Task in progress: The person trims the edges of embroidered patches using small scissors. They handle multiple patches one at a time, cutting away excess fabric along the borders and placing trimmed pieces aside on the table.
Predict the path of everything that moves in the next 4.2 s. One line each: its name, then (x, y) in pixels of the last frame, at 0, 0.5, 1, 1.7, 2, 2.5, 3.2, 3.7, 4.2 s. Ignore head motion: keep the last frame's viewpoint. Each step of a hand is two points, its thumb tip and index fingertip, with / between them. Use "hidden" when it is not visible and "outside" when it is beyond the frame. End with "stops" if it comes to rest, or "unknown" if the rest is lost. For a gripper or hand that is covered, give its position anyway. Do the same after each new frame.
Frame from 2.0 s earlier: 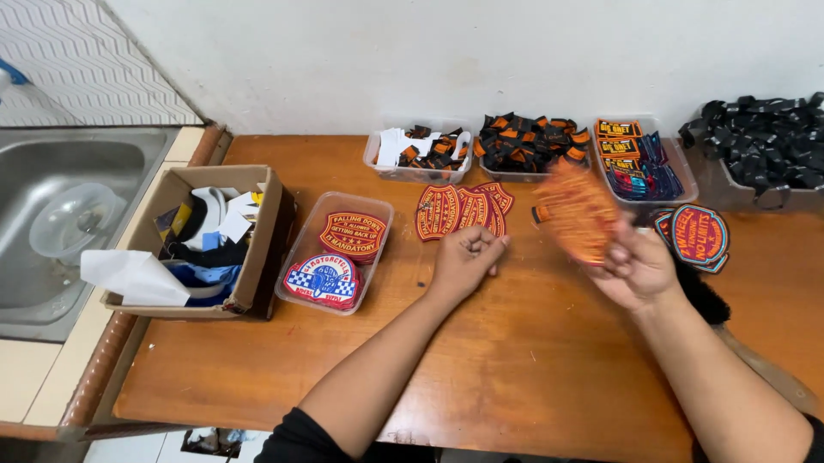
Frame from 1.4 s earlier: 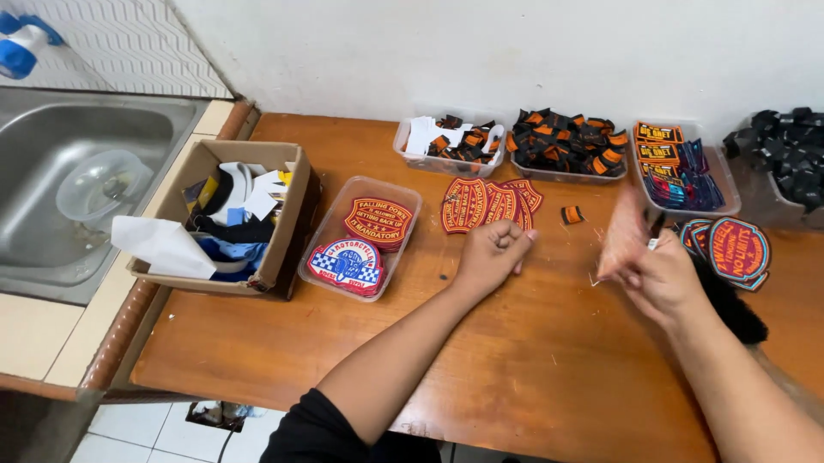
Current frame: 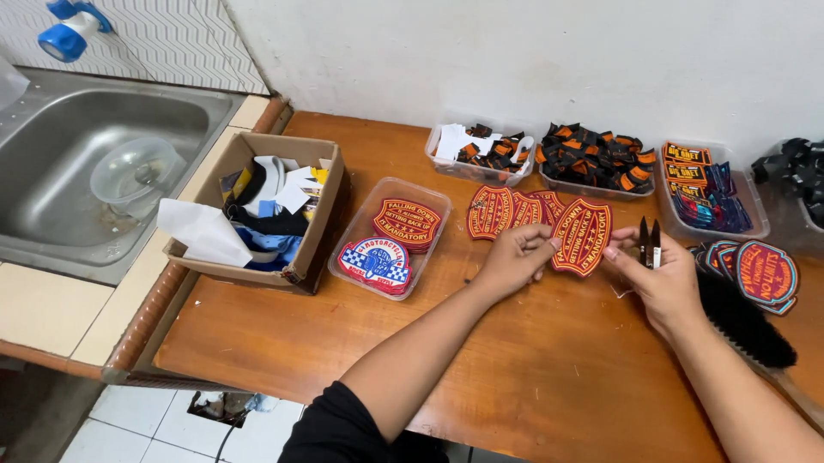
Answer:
red and yellow embroidered patch: (581, 237) (600, 228) (586, 254) (596, 265) (592, 259) (592, 259) (581, 267) (571, 257) (570, 257)
small black thread snips: (650, 247) (655, 243) (651, 245) (650, 242) (632, 245) (632, 242) (617, 253) (600, 250) (596, 251)
left hand: (559, 242)/(557, 242) (561, 252)/(559, 232) (561, 257)/(560, 240) (566, 269)/(567, 253) (566, 265)/(567, 250) (566, 265)/(567, 251) (579, 267)/(582, 252) (567, 255)/(570, 243) (571, 255)/(574, 243)
right hand: (607, 253)/(615, 235) (619, 244)/(632, 237) (607, 251)/(624, 227) (627, 235)/(620, 225) (602, 247)/(616, 219) (609, 240)/(617, 217) (589, 261)/(601, 221) (593, 249)/(593, 232) (590, 251)/(590, 237)

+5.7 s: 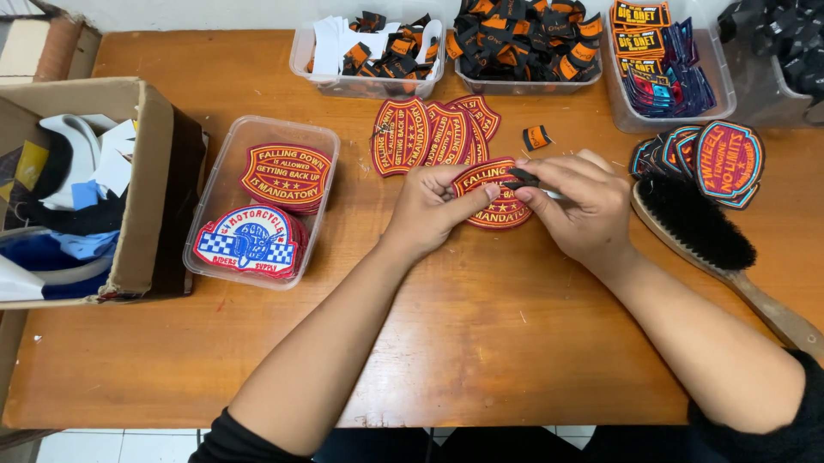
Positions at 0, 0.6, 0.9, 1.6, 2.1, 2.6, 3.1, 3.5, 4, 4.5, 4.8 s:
red and yellow embroidered patch: (496, 193) (494, 194) (493, 190) (492, 188) (493, 189) (491, 188) (496, 189) (509, 206) (504, 189) (491, 193) (487, 186)
small black thread snips: (533, 183) (532, 184) (531, 181) (522, 182) (517, 184) (514, 182) (558, 165) (577, 150) (565, 163) (560, 169) (537, 181)
left hand: (496, 192)/(498, 175) (499, 192)/(500, 175) (499, 187)/(501, 170) (500, 183)/(501, 165) (496, 182)/(499, 165) (498, 181)/(498, 165) (496, 182)/(499, 165) (491, 187)/(502, 181) (494, 180)/(499, 166) (493, 187)/(496, 162) (487, 180)/(487, 157)
right hand: (516, 184)/(517, 165) (515, 182)/(515, 166) (514, 182)/(519, 163) (520, 180)/(515, 173) (515, 184)/(513, 175) (512, 182)/(509, 177) (548, 151)/(542, 140) (559, 143)/(552, 153) (539, 159)/(535, 145) (543, 164)/(546, 143) (520, 172)/(523, 154)

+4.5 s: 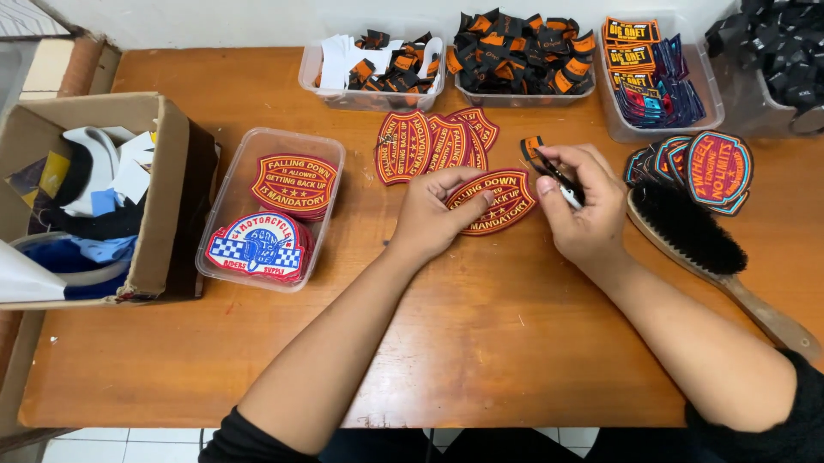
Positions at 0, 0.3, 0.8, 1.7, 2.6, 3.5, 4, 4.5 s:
red and yellow embroidered patch: (491, 202) (487, 196) (489, 195) (497, 194) (502, 189) (501, 192) (505, 192) (518, 193)
small black thread snips: (556, 179) (535, 190) (516, 193) (522, 193) (513, 190) (505, 189) (563, 170) (564, 175)
left hand: (492, 196)/(496, 172) (487, 190)/(486, 168) (490, 192)/(491, 167) (492, 190)/(494, 158) (486, 189)/(490, 159) (487, 189)/(490, 157) (495, 190)/(497, 157) (517, 215)/(515, 165)
right hand: (541, 174)/(543, 154) (518, 182)/(521, 165) (507, 191)/(508, 174) (509, 187)/(510, 168) (515, 190)/(508, 176) (511, 193)/(505, 184) (557, 161)/(552, 145) (537, 169)/(551, 144)

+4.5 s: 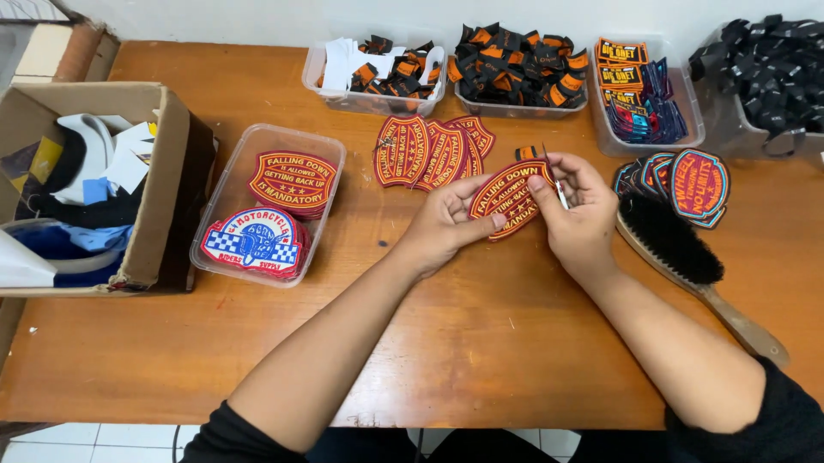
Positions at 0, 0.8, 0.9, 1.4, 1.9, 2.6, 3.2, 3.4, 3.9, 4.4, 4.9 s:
red and yellow embroidered patch: (512, 199) (509, 180) stops
small black thread snips: (556, 184) (519, 208) (519, 205) (520, 206) (520, 206) (519, 206) (521, 205) (520, 205) (519, 205) stops
left hand: (511, 221)/(510, 172) (492, 206)/(493, 159) (492, 206)/(493, 156) (491, 207)/(491, 156) (490, 207)/(490, 156) (492, 208)/(496, 158) (488, 203)/(486, 155) stops
right hand: (531, 177)/(545, 154) (503, 201)/(500, 184) (503, 200)/(501, 182) (505, 199)/(504, 180) (505, 201)/(505, 182) (502, 201)/(504, 185) (502, 201)/(504, 185) (502, 201)/(503, 184) (500, 200)/(503, 186) (500, 202)/(498, 189) (500, 201)/(496, 195)

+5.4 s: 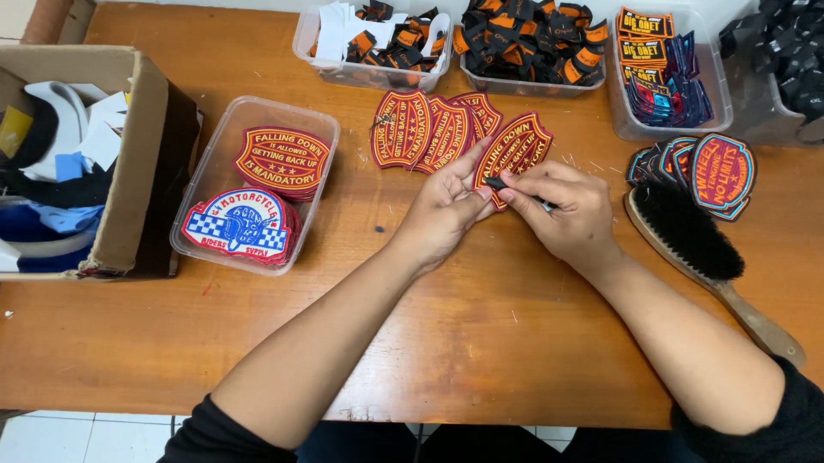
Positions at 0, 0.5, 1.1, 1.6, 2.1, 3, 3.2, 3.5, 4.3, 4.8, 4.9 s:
red and yellow embroidered patch: (512, 159) (514, 158) (521, 172) (520, 187) (526, 185) (510, 158) stops
small black thread snips: (518, 192) (522, 190) (582, 143) (575, 166) (577, 164) (529, 190) (528, 190) (529, 190) (534, 189) (546, 165) (539, 175)
left hand: (492, 189)/(491, 136) (491, 190)/(490, 138) (493, 191)/(490, 138) (508, 187)/(503, 164) (494, 178)/(503, 164) (496, 184)/(492, 143) stops
right hand: (503, 186)/(501, 183) (506, 186)/(506, 181) (584, 143)/(583, 126) (536, 157)/(537, 160) (539, 155)/(540, 157) (510, 187)/(510, 158) (511, 187)/(510, 157) (511, 188)/(511, 158) (513, 185)/(516, 154) (540, 175)/(536, 150) (529, 180)/(530, 152)

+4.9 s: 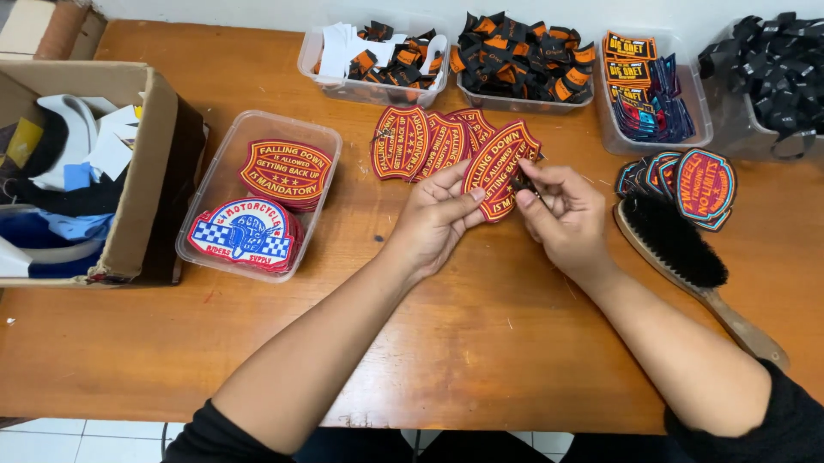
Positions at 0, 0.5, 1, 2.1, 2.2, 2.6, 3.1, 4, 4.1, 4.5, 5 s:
left hand: (483, 191)/(486, 158) (481, 194)/(482, 160) (483, 193)/(485, 159) (480, 194)/(480, 160) (480, 193)/(480, 160) (481, 195)/(481, 161) (482, 192)/(482, 157) (480, 194)/(480, 162) (482, 194)/(481, 162) (486, 183)/(480, 160) (465, 168)/(473, 157)
right hand: (522, 193)/(523, 166) (506, 195)/(507, 176) (509, 194)/(508, 179) (509, 199)/(514, 190) (508, 195)/(516, 188) (508, 192)/(515, 192) (512, 192)/(514, 189) (521, 187)/(531, 182) (524, 187)/(532, 183) (524, 184)/(534, 177) (524, 188)/(538, 178)

